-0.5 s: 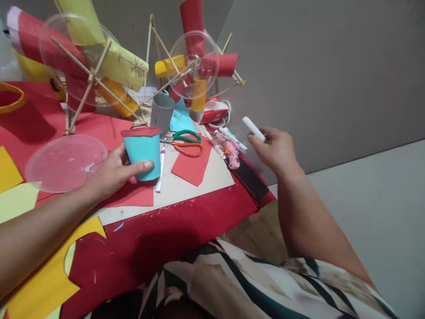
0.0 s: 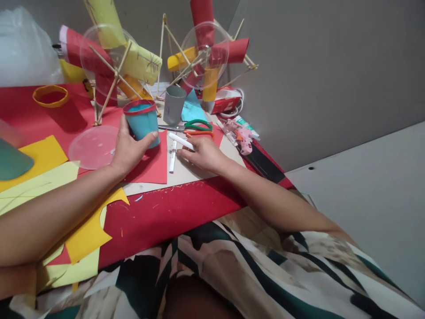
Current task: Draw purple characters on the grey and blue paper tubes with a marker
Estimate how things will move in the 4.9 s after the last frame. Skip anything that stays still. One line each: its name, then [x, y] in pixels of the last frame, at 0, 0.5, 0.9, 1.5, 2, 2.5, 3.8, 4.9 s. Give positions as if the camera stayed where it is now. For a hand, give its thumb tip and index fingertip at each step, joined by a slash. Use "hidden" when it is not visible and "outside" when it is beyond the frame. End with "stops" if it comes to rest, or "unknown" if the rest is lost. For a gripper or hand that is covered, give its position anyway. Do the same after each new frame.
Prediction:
blue paper tube with red rim: [142, 123] [147, 128] [151, 132] [153, 135] [148, 134] [146, 127] [158, 135] [157, 139]
white marker with purple tip: [173, 157] [173, 157] [173, 157] [173, 157] [173, 157] [187, 150] [200, 139] [202, 140]
white capped marker: [181, 141] [204, 138] [208, 135] [256, 117] [252, 134] stops
left hand: [159, 134]/[142, 114] [159, 135]/[144, 119] [162, 143]/[146, 123] [164, 149]/[149, 122] [163, 140]/[150, 124] [156, 128]/[146, 124] [168, 146]/[168, 138] [174, 148]/[165, 131]
right hand: [178, 150]/[183, 156] [206, 144]/[202, 140] [209, 142]/[206, 135] [258, 123]/[255, 124] [186, 154]/[179, 150] [184, 144]/[186, 149] [184, 137]/[186, 136] [187, 138]/[186, 136]

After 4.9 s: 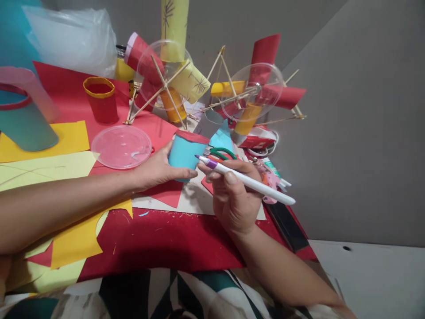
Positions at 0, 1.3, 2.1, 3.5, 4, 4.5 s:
white marker with purple tip: [246, 180] [266, 197] [249, 193] [246, 191] [262, 195] [248, 197]
left hand: [204, 173]/[195, 149] [205, 175]/[202, 163] [205, 177]/[201, 158] [205, 180]/[201, 158] [203, 177]/[200, 156] [203, 179]/[195, 155]
right hand: [226, 171]/[223, 166] [222, 174]/[222, 168] [214, 170]/[209, 170] [210, 171]/[207, 169] [221, 172]/[222, 169] [218, 180]/[212, 176]

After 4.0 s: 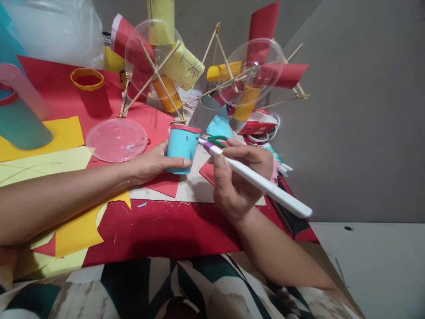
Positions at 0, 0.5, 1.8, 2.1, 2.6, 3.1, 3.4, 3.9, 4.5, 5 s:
white marker with purple tip: [254, 177] [240, 180] [227, 177] [231, 176] [237, 173] [239, 172] [238, 172] [232, 177] [240, 184] [240, 175]
right hand: [214, 158]/[215, 154] [211, 166]/[204, 162] [202, 164]/[201, 160] [206, 162]/[204, 160] [212, 160]/[207, 158] [213, 159]/[209, 155] [212, 159]/[207, 155] [206, 164]/[202, 163] [209, 167]/[203, 163] [212, 161]/[208, 162]

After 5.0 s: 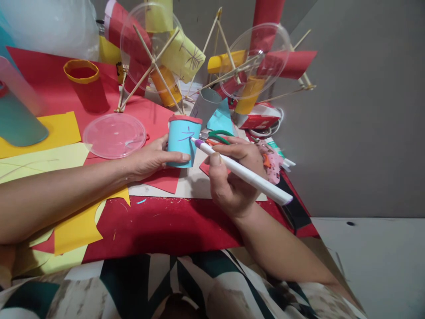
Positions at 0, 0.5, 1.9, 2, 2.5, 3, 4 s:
white marker with purple tip: [242, 171] [242, 172] [249, 175] [249, 175] [265, 165] [261, 163] [260, 162]
left hand: [196, 159]/[193, 140] [197, 160]/[195, 143] [198, 165]/[189, 150] [198, 165]/[188, 151] [194, 161]/[190, 139] [192, 160]/[193, 139] [191, 161]/[195, 142]
right hand: [212, 157]/[208, 157] [211, 158]/[207, 160] [212, 163]/[208, 171] [213, 162]/[209, 171] [229, 154]/[229, 143] [230, 148]/[222, 148] [228, 147]/[222, 147]

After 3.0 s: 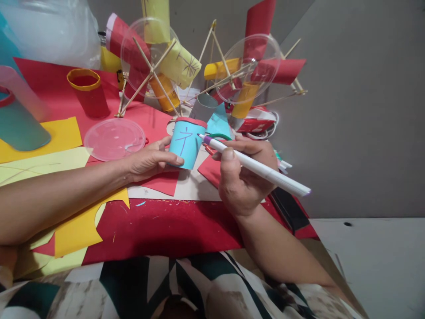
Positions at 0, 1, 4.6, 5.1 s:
white marker with purple tip: [254, 165] [253, 164] [262, 169] [261, 164]
right hand: [224, 151]/[217, 151] [223, 150]/[217, 150] [225, 155]/[224, 151] [229, 150]/[226, 151]

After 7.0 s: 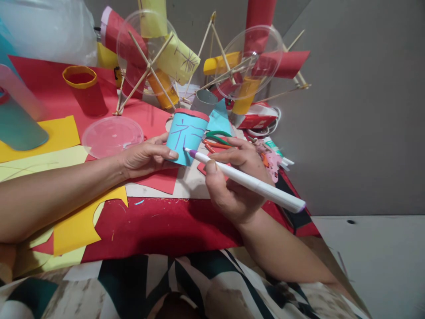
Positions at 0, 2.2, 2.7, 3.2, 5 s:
white marker with purple tip: [245, 179] [259, 168] [259, 165] [258, 166] [238, 185]
left hand: [182, 158]/[184, 148] [171, 152]/[184, 135] unknown
right hand: [208, 161]/[207, 167] [220, 151]/[220, 153] [222, 150]/[222, 151] [222, 152]/[221, 153] [202, 166]/[201, 171]

